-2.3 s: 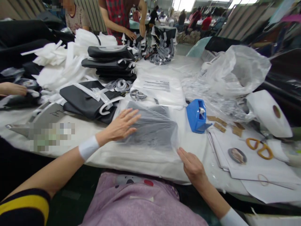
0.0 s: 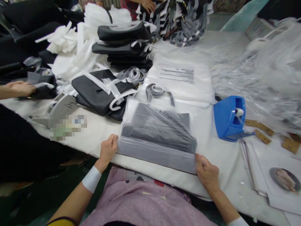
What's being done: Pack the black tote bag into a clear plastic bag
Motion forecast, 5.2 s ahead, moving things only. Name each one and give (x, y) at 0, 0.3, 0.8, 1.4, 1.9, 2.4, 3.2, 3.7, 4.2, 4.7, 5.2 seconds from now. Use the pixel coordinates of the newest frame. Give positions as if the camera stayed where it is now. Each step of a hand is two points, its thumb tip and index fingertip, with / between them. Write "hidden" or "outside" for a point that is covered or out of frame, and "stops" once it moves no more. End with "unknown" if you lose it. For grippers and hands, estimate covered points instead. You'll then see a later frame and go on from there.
strip of clear tape: hidden hidden hidden hidden (249, 132) (251, 143) (176, 153) (178, 137) hidden hidden hidden
left hand: (117, 138)/(117, 141) (110, 141)/(109, 148) (116, 132)/(116, 137) (155, 166)/(158, 151) (152, 164)/(158, 152) (152, 164)/(158, 152) (156, 168)/(157, 151) (157, 168)/(157, 148) (151, 166)/(150, 145) (134, 153)/(135, 142) unknown
right hand: (197, 156)/(194, 159) (196, 156)/(193, 158) (193, 157)/(193, 156) (196, 155)/(197, 159) (254, 126)/(248, 132) (255, 141)/(249, 144) (175, 157)/(179, 162) (178, 138)/(176, 136) unknown

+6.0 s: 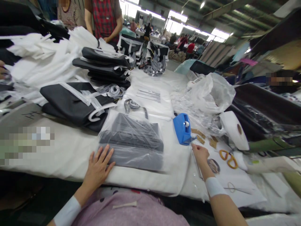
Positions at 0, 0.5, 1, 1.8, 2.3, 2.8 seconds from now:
strip of clear tape: (192, 143) hidden hidden (112, 146) (113, 143) (113, 137)

